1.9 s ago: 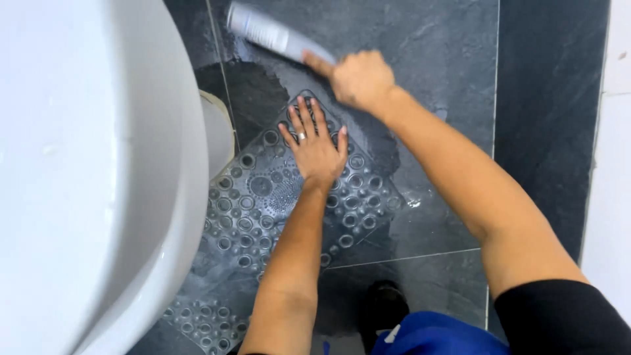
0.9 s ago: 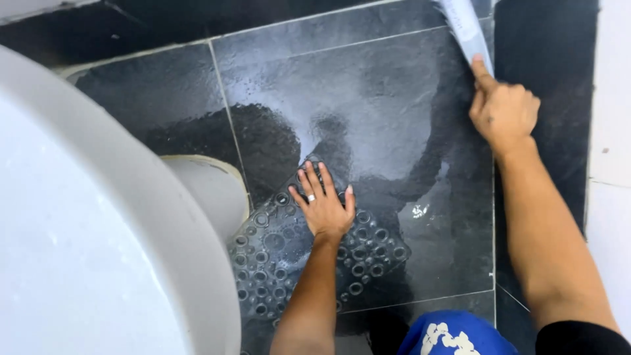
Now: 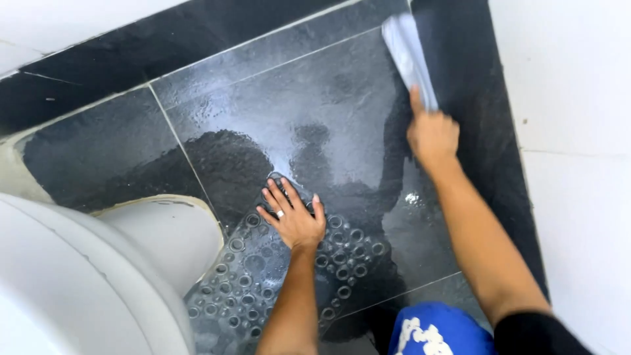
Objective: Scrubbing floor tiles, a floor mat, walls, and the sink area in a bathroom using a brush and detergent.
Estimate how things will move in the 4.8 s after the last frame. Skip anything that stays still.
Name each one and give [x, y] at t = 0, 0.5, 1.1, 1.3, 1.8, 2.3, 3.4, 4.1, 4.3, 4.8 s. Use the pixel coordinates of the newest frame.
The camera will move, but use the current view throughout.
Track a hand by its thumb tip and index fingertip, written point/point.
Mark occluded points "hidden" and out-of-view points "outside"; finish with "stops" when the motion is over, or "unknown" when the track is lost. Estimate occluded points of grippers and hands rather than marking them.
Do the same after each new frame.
grey scrub brush with white bristles: [414, 71] [413, 49] [429, 93] [456, 202] [456, 217] [449, 183] [502, 314] [491, 353] [479, 321] outside
left hand: [315, 196]/[282, 178] [316, 197]/[281, 179] [320, 197]/[286, 178] [319, 195]/[285, 176] [317, 193]/[283, 175] [319, 189]/[284, 172] [428, 325]/[430, 268] [423, 322]/[429, 297] outside outside
right hand: [417, 118]/[415, 83] [409, 103]/[411, 65] [422, 150]/[424, 114] [449, 232]/[450, 198] [453, 256]/[453, 219] [442, 220]/[445, 190] outside/[498, 319] outside [471, 345]/[475, 325] outside

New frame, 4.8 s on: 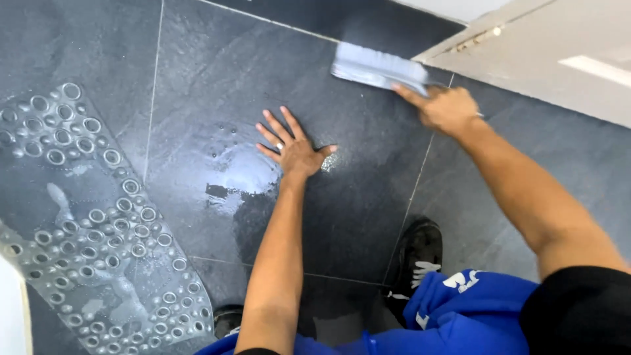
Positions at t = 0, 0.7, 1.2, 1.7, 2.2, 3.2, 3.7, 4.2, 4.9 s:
grey scrub brush with white bristles: [396, 75] [488, 116] [494, 114] [527, 160] [446, 137] [378, 55] [290, 22] outside [59, 32]
left hand: [338, 152]/[280, 113] [335, 150]/[277, 108] [328, 156]/[285, 111] [356, 153]/[335, 114] [395, 164]/[370, 130] [294, 137]/[288, 130] [268, 149]/[215, 119] [171, 142]/[95, 115] [155, 147]/[89, 112]
right hand: [424, 109]/[396, 86] [505, 152]/[485, 121] [505, 150]/[487, 124] [519, 187]/[552, 172] [464, 153]/[470, 142] [406, 80]/[425, 80] [309, 24]/[337, 14] outside [81, 41]/[120, 41]

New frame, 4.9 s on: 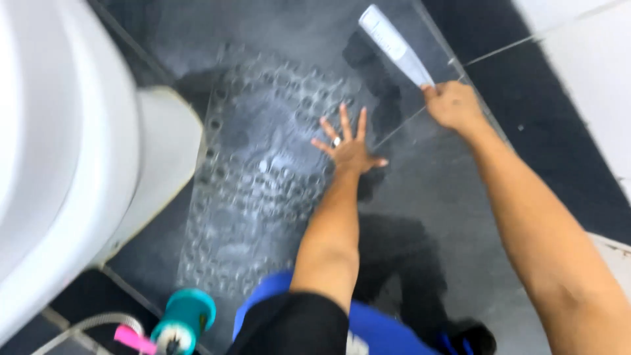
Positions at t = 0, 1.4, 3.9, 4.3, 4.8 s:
grey scrub brush with white bristles: [409, 64] outside outside hidden outside
left hand: [385, 167]/[359, 111] outside unknown
right hand: [426, 84]/[437, 96] outside unknown

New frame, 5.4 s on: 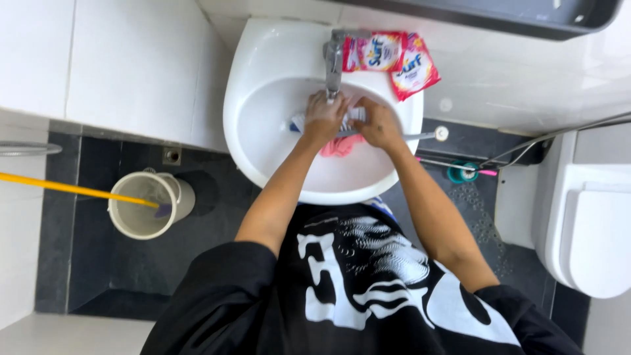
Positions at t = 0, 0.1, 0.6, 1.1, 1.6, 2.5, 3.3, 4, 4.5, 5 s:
grey scrub brush with white bristles: [351, 120] [343, 125] [330, 118] [330, 120] [332, 131] [333, 133] [340, 126] [350, 128] [322, 113] [312, 118]
left hand: [348, 104]/[342, 103] [333, 109]/[323, 105] [322, 109]/[315, 112] [313, 109]/[294, 105] [320, 95]/[321, 106] [311, 105]/[309, 101] [293, 106]/[308, 99] [320, 91]/[312, 88] unknown
right hand: [351, 125]/[357, 108] [350, 124]/[357, 115] [330, 112]/[339, 95] [339, 109]/[346, 109] [335, 143]/[337, 109] [322, 97]/[325, 103] [352, 148]/[360, 110] [358, 149]/[363, 114] [345, 120]/[325, 98] [322, 120]/[322, 106]

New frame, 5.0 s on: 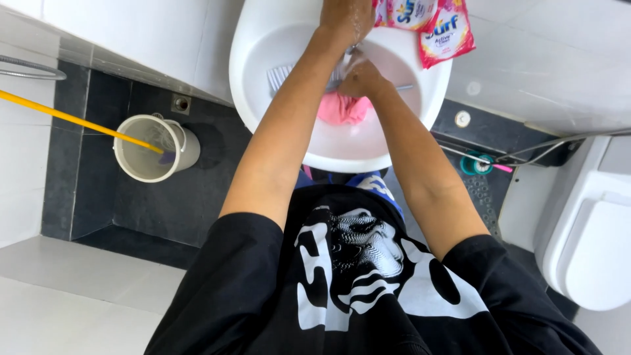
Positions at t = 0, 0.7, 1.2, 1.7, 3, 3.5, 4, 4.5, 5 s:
grey scrub brush with white bristles: [333, 81] [328, 86] [332, 100] [337, 102] [386, 115] [376, 115] [347, 87] [378, 112] [310, 125]
pink and blue cloth bundle: [342, 107] [342, 107] [342, 107] [342, 107] [305, 84] [312, 89] [299, 84] [309, 71] [315, 84]
right hand: [344, 85]/[346, 69] [343, 95]/[343, 77] [345, 115]/[343, 80] [347, 118]/[352, 79] [392, 146]/[403, 132] [387, 146]/[397, 129] [365, 103]/[359, 82] [397, 137]/[394, 110] [335, 146]/[320, 120]

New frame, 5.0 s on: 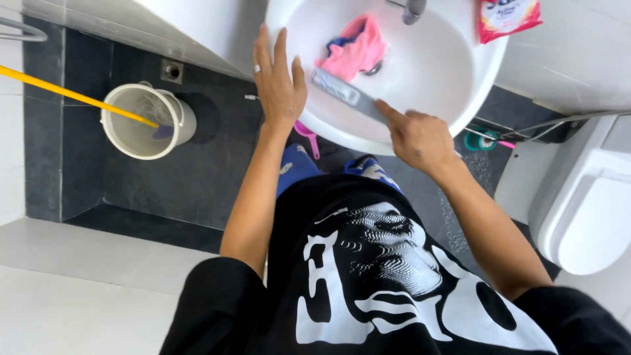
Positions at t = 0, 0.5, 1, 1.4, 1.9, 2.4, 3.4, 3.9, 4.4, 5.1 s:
grey scrub brush with white bristles: [365, 104] outside outside outside outside outside outside outside outside outside
left hand: [297, 58]/[290, 30] [308, 4]/outside outside outside outside outside [299, 14]/outside [292, 36]/outside [217, 77]/[223, 64] [175, 28]/outside
right hand: [392, 128]/[377, 98] outside outside outside outside outside [521, 36]/[507, 9] outside outside outside

